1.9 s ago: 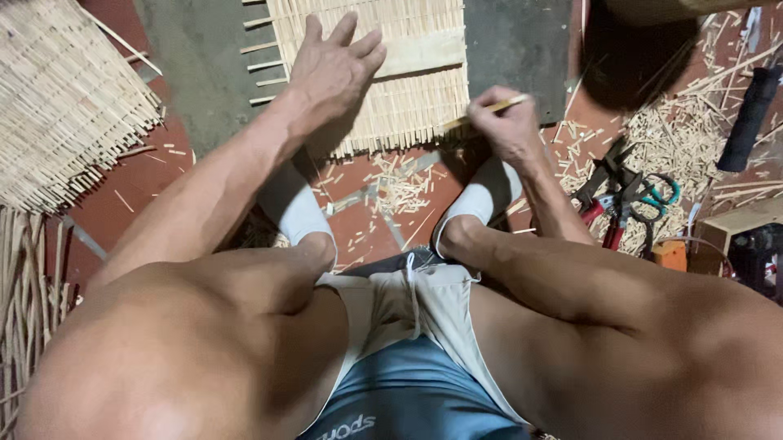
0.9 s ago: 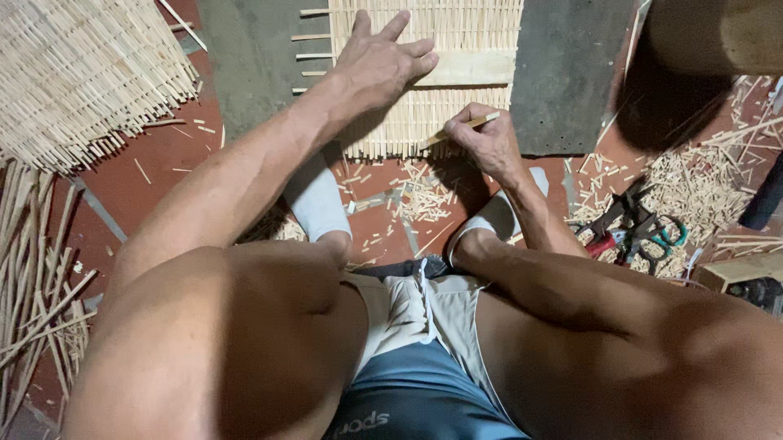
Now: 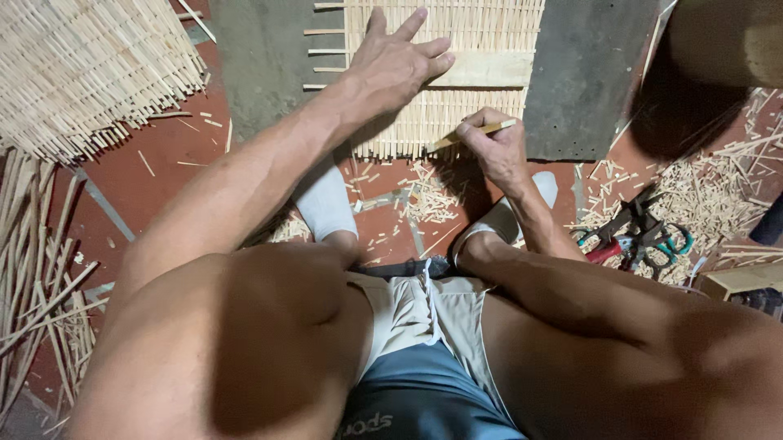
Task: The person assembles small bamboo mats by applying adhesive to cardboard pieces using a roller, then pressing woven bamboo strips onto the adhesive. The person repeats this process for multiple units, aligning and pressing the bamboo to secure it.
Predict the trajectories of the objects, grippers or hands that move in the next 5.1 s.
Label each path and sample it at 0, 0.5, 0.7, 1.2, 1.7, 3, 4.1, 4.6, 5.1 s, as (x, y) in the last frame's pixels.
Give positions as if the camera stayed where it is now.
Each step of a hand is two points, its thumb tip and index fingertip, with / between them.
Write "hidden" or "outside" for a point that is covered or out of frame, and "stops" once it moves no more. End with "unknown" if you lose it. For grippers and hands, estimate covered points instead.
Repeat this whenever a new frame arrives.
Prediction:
yellow pencil: (471, 134) (471, 129) (473, 130) (451, 146) (458, 130) (457, 141) (496, 132) (478, 156) (477, 149)
left hand: (419, 73)/(449, 58) (423, 71)/(449, 57) (422, 68)/(449, 58) (419, 71)/(448, 58) (421, 71)/(449, 60) (403, 76)/(447, 56) (413, 81)/(446, 62) (420, 86)/(441, 62) (418, 86)/(440, 64)
right hand: (461, 129)/(460, 134) (464, 122)/(464, 126) (469, 127)/(467, 129) (444, 149)/(445, 149) (446, 132)/(446, 137) (447, 136)/(449, 142) (481, 125)/(480, 133) (456, 155)/(458, 153) (455, 144)/(455, 145)

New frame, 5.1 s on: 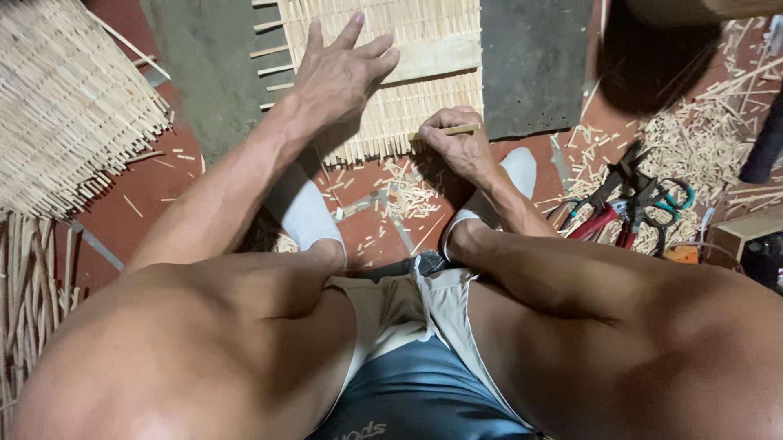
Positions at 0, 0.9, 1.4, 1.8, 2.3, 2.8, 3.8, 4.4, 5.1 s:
yellow pencil: (448, 132) (484, 129) (477, 132) (520, 125) (511, 122) (432, 126) hidden hidden hidden
flat bamboo slat: (414, 60) (423, 64) (423, 63) (429, 73) (430, 67) (408, 57) (186, 173) (195, 184) (195, 184)
left hand: (377, 80)/(396, 55) (372, 101)/(389, 65) (375, 89)/(389, 65) (374, 88)/(389, 64) (372, 90)/(390, 65) (373, 77)/(396, 53) (203, 211)/(178, 186) (335, 169)/(328, 135) (314, 173)/(330, 132)
right hand: (425, 130)/(426, 132) (452, 134)/(453, 140) (447, 133)/(446, 137) (490, 125)/(487, 128) (479, 125)/(479, 131) (412, 137)/(413, 137) (548, 104)/(552, 94) outside (461, 6)/outside

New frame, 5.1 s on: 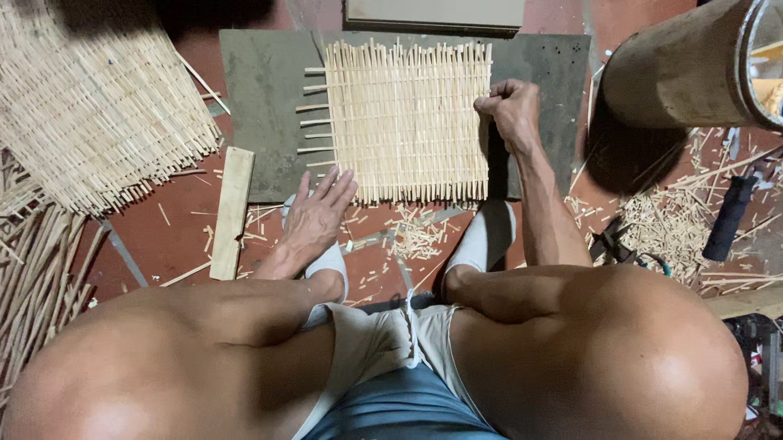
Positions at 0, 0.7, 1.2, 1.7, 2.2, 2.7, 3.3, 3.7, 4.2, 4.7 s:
paint roller with black handle: (746, 171) (746, 171) (746, 171) (740, 151) (738, 64) (772, 56) outside (750, 77) (743, 91) outside
left hand: (332, 215)/(352, 181) (342, 199)/(356, 171) (343, 203)/(348, 175) (325, 202)/(325, 176) (324, 200)/(321, 171) (320, 202)/(317, 172) (326, 198)/(322, 172) (327, 198)/(322, 170) (328, 198)/(324, 169) (335, 192)/(331, 166)
right hand: (477, 98)/(482, 90) (480, 100)/(493, 90) (663, 175)/(680, 161) (703, 179)/(722, 189) (739, 102)/(770, 92) (767, 107)/outside (782, 109)/outside (770, 126)/(754, 130) (756, 149)/(730, 147) outside

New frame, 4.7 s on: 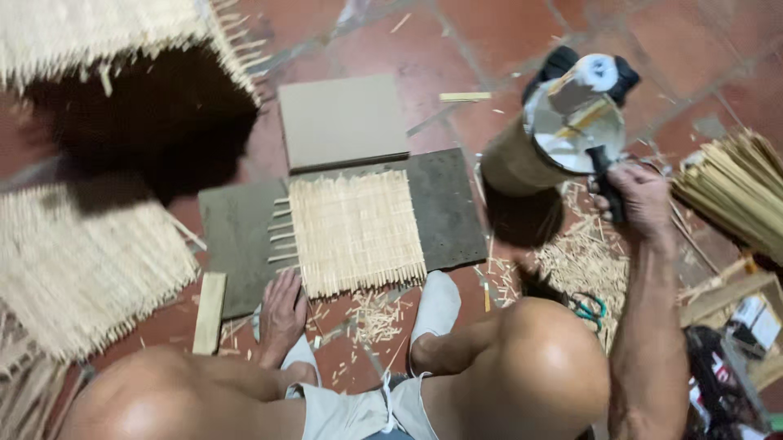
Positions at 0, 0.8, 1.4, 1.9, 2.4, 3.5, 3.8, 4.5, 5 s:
paint roller with black handle: (592, 137) (372, 118) (367, 112) (368, 103) (372, 104) (308, 69) (381, 60) (427, 167) (399, 119)
left hand: (303, 297)/(296, 276) (298, 301)/(295, 290) (267, 243)/(264, 242) (261, 212)/(254, 200) (259, 204)/(254, 194) (311, 162)/(301, 148) stops
right hand: (609, 170)/(598, 172) (403, 133)/(402, 118) (400, 109)/(394, 96) (399, 100)/(393, 86) (394, 114)/(396, 103) (328, 68)/(324, 58) (396, 67)/(389, 54) (425, 193)/(436, 197) (407, 144)/(416, 148)

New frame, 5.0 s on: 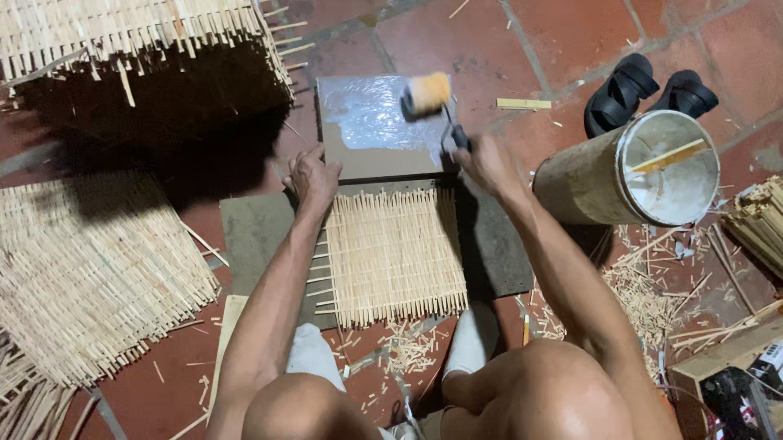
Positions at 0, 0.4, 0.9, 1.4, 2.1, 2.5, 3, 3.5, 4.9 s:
paint roller with black handle: (447, 122) (429, 137) (404, 179) (379, 178) (389, 159) (486, 142) (424, 140) (479, 133) (445, 85)
left hand: (339, 164)/(326, 142) (335, 160)/(331, 140) (332, 165)/(330, 142) (339, 171)/(333, 161) (331, 170)/(332, 161) (335, 170)/(331, 167) (307, 155)/(305, 145) (313, 151)/(312, 146) (329, 173)/(328, 172)
right hand: (455, 154)/(463, 158) (435, 163)/(442, 171) (399, 211)/(409, 222) (378, 209)/(387, 207) (415, 181)/(418, 175) (523, 143)/(521, 136) (454, 138)/(460, 132) (507, 133)/(518, 124) (468, 83)/(485, 82)

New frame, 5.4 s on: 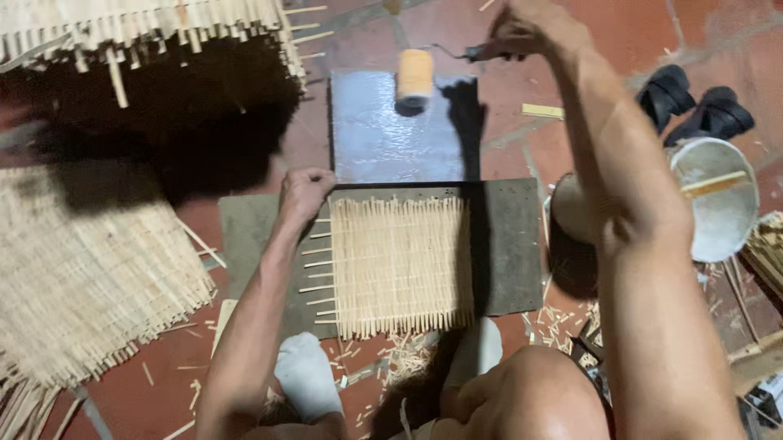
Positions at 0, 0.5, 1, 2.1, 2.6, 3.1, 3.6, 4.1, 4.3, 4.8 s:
paint roller with black handle: (453, 56) (500, 89) (409, 103) (434, 138) (529, 106) (502, 189) (725, 302) (694, 288) stops
left hand: (334, 177)/(332, 176) (332, 178)/(330, 176) (332, 176)/(330, 176) (329, 169)/(329, 161) (336, 172)/(332, 165) (335, 175)/(332, 168) (328, 171)/(325, 163) (323, 162)/(322, 153) (321, 141)/(323, 134) (327, 141)/(335, 132)
right hand: (478, 59)/(493, 51) (525, 87)/(541, 82) (432, 106)/(447, 101) (464, 145)/(476, 133) (547, 123)/(552, 126) (509, 222)/(508, 226) (683, 345)/(683, 329) (649, 319)/(670, 308) (569, 231)/(569, 216) (477, 131)/(459, 120)

